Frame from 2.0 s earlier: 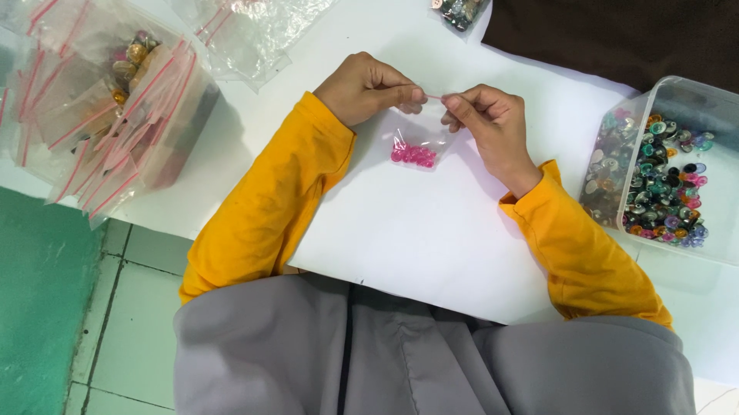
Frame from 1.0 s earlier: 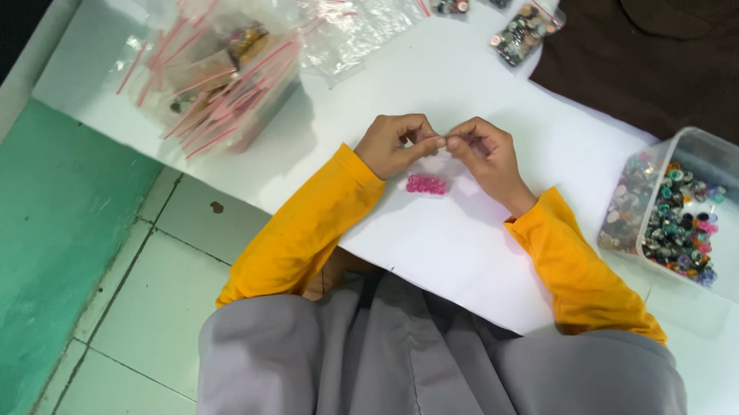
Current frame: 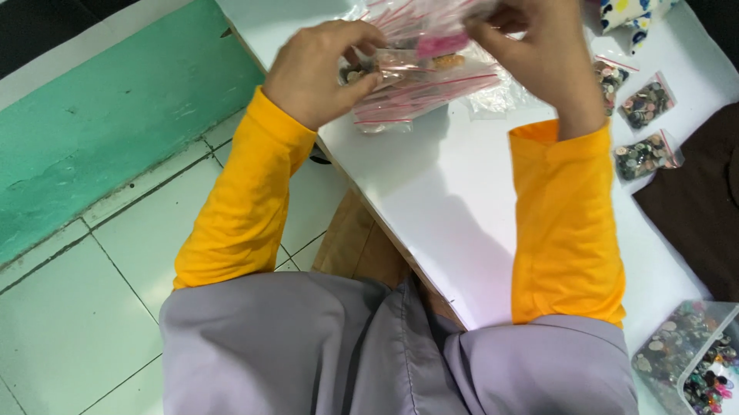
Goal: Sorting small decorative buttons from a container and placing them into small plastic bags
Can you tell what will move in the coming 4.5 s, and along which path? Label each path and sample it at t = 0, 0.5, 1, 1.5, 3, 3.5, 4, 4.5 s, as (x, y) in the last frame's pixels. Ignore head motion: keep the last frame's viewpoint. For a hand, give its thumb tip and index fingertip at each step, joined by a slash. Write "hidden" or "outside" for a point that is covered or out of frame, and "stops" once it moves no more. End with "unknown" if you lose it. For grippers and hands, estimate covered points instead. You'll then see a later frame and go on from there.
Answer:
small zip bag of pink buttons: (442, 35) (441, 40) (437, 43) (403, 54) (405, 65) (405, 65) hidden hidden
left hand: (374, 73)/(385, 43) (385, 21)/(381, 26) (389, 36)/(389, 29) (384, 12)/(388, 10) (482, 190)/(490, 174) (623, 290)/(643, 281) (672, 352)/(684, 335) (680, 338)/(673, 343)
right hand: (470, 23)/(486, 22) (466, 43)/(460, 39) (460, 48)/(446, 40) (423, 58)/(429, 49) (495, 193)/(499, 182) (670, 317)/(684, 304) (672, 397)/(728, 355) (699, 380)/(715, 366)

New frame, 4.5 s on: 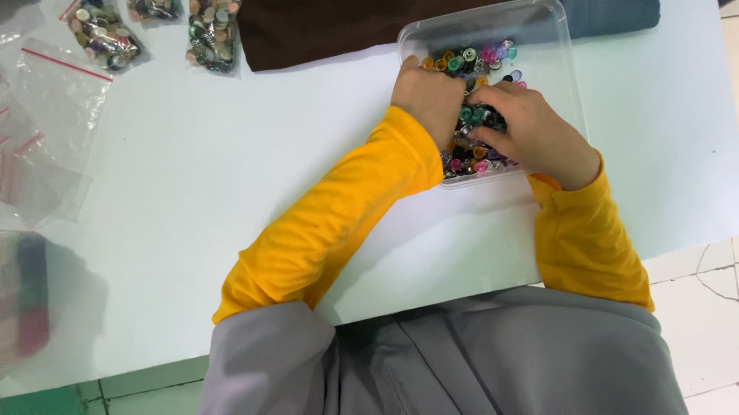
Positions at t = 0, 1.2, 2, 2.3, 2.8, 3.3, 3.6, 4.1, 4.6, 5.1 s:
round black button: hidden hidden hidden (497, 73) (489, 85) (498, 72) (516, 58) (445, 80) (379, 100) (319, 118)
left hand: (445, 102)/(451, 106) (435, 94)/(449, 91) (453, 107)/(457, 105) (472, 101)/(464, 99) (450, 91)/(468, 83) (466, 100)/(477, 105) (475, 85)/(479, 63) (280, 149)/(283, 148) (255, 151)/(261, 146) (251, 145)/(258, 127)
right hand: (474, 130)/(468, 105) (498, 111)/(482, 98) (489, 94)/(497, 92) (501, 67)/(498, 84) (491, 96)/(475, 82) (502, 82)/(489, 66) (518, 64)/(505, 56) (339, 232)/(329, 224) (294, 129)/(287, 126) (305, 131)/(293, 120)

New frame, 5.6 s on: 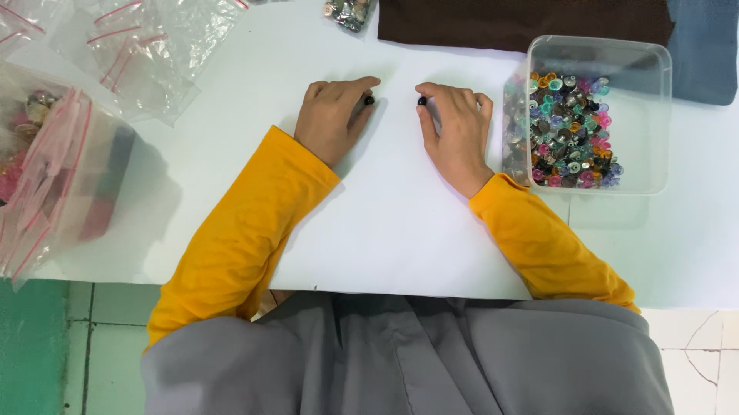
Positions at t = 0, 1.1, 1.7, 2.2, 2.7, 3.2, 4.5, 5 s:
round black button: (368, 100) (360, 106) (360, 106) (360, 106) (360, 106) (360, 106) (360, 106) (336, 97)
round black button: (421, 101) (402, 105) stops
round black button: hidden hidden hidden (578, 83) (527, 110) (325, 90) (295, 93) (295, 93)
round black button: hidden hidden hidden (586, 104) (576, 110) (368, 144) (413, 102) (424, 97)
left hand: (368, 105)/(375, 85) (565, 107)/(570, 106) (577, 98)/(589, 81) (579, 90)/(575, 85) (522, 119)/(528, 113) (323, 99)/(323, 93) (319, 108)/(310, 70) (338, 103)/(332, 91)
right hand: (423, 106)/(419, 91) (609, 125)/(597, 96) (596, 117)/(599, 116) (586, 114)/(582, 99) (565, 119)/(579, 103) (370, 143)/(366, 139) (391, 106)/(390, 82) (421, 102)/(412, 89)

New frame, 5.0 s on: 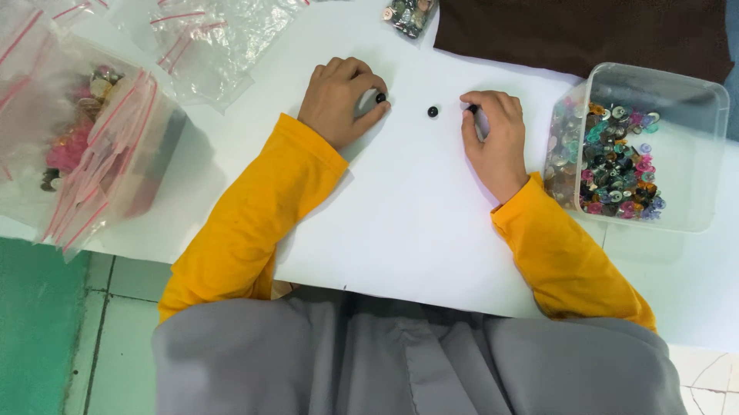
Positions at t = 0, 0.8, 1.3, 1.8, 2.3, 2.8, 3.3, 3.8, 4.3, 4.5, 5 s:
round black button: hidden hidden hidden hidden hidden (647, 145) (525, 129) (427, 116) (425, 117) stops
round black button: hidden hidden hidden (640, 164) (657, 156) (703, 144) (465, 169) (468, 118) stops
left hand: (386, 106)/(382, 93) (599, 197)/(617, 173) (580, 164)/(609, 132) (589, 124)/(625, 109) (605, 155)/(615, 151) (649, 141)/(639, 136) (432, 140)/(432, 127) (437, 123)/(438, 113) (478, 137)/(478, 125) (590, 166)/(593, 157) (590, 168)/(596, 169)
right hand: (471, 113)/(463, 100) (642, 171)/(654, 148) (618, 191)/(635, 141) (638, 169)/(638, 159) (662, 164)/(666, 147) (693, 145)/(709, 143) (461, 166)/(471, 163) (464, 122)/(479, 114) (507, 177)/(524, 162) (637, 163)/(651, 146) (620, 183)/(630, 173)

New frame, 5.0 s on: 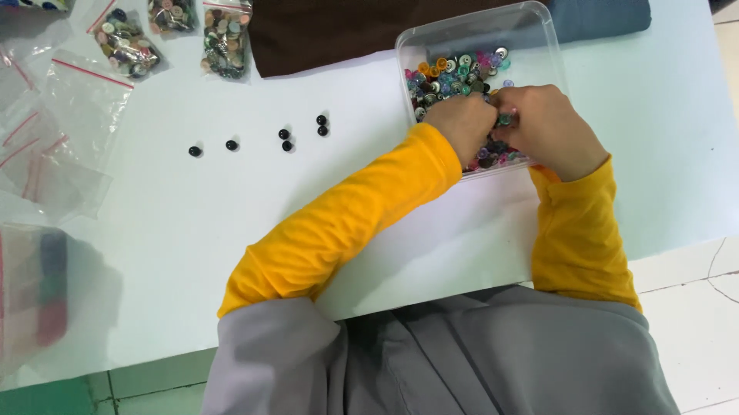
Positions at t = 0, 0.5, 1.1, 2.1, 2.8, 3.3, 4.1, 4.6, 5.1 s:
round black button: hidden hidden hidden (183, 168) (201, 159) (203, 160) stops
round black button: hidden (495, 99) (530, 67) (258, 169) (253, 144) (252, 149) stops
left hand: (467, 125)/(477, 122) (458, 115)/(466, 107) (483, 141)/(490, 112) (180, 176)/(173, 162) (201, 163)/(196, 151) (203, 164)/(195, 143) (343, 150)/(340, 130) (465, 127)/(469, 105) (453, 92)/(475, 78)
right hand: (497, 129)/(502, 116) (500, 110)/(490, 95) (525, 84)/(505, 65) (242, 178)/(233, 165) (226, 148)/(229, 146) (227, 156)/(218, 140) (398, 118)/(398, 95) (486, 157)/(481, 93) (481, 103)/(478, 82)

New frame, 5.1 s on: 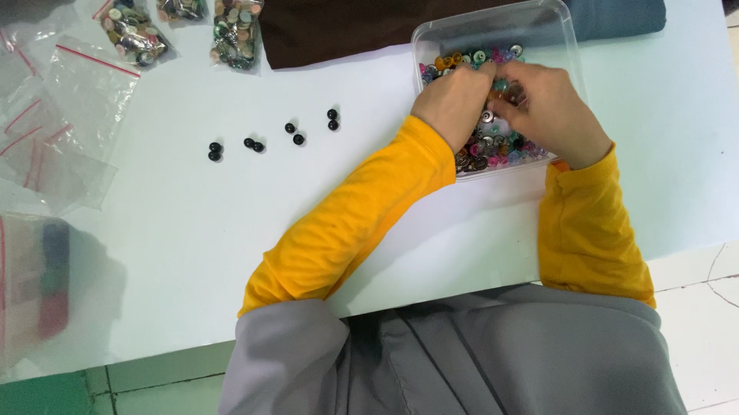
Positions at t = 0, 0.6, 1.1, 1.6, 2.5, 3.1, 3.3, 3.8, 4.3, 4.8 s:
round black button: hidden hidden hidden hidden hidden hidden hidden hidden (448, 94) (157, 171)
round black button: hidden hidden hidden hidden hidden hidden hidden (506, 100) (500, 74) (223, 191)
left hand: (463, 94)/(485, 81) (457, 127)/(467, 139) (444, 117)/(465, 89) (465, 104)/(468, 101) (467, 110)/(471, 128) (477, 112)/(477, 126) (474, 116)/(478, 130) (470, 118)/(475, 130) (442, 111)/(451, 94) (168, 175)/(156, 172)
right hand: (491, 105)/(489, 85) (509, 108)/(491, 92) (502, 102)/(497, 76) (477, 140)/(473, 137) (498, 112)/(494, 102) (496, 114)/(494, 103) (498, 113)/(498, 104) (504, 108)/(502, 96) (495, 78)/(497, 68) (231, 195)/(218, 185)

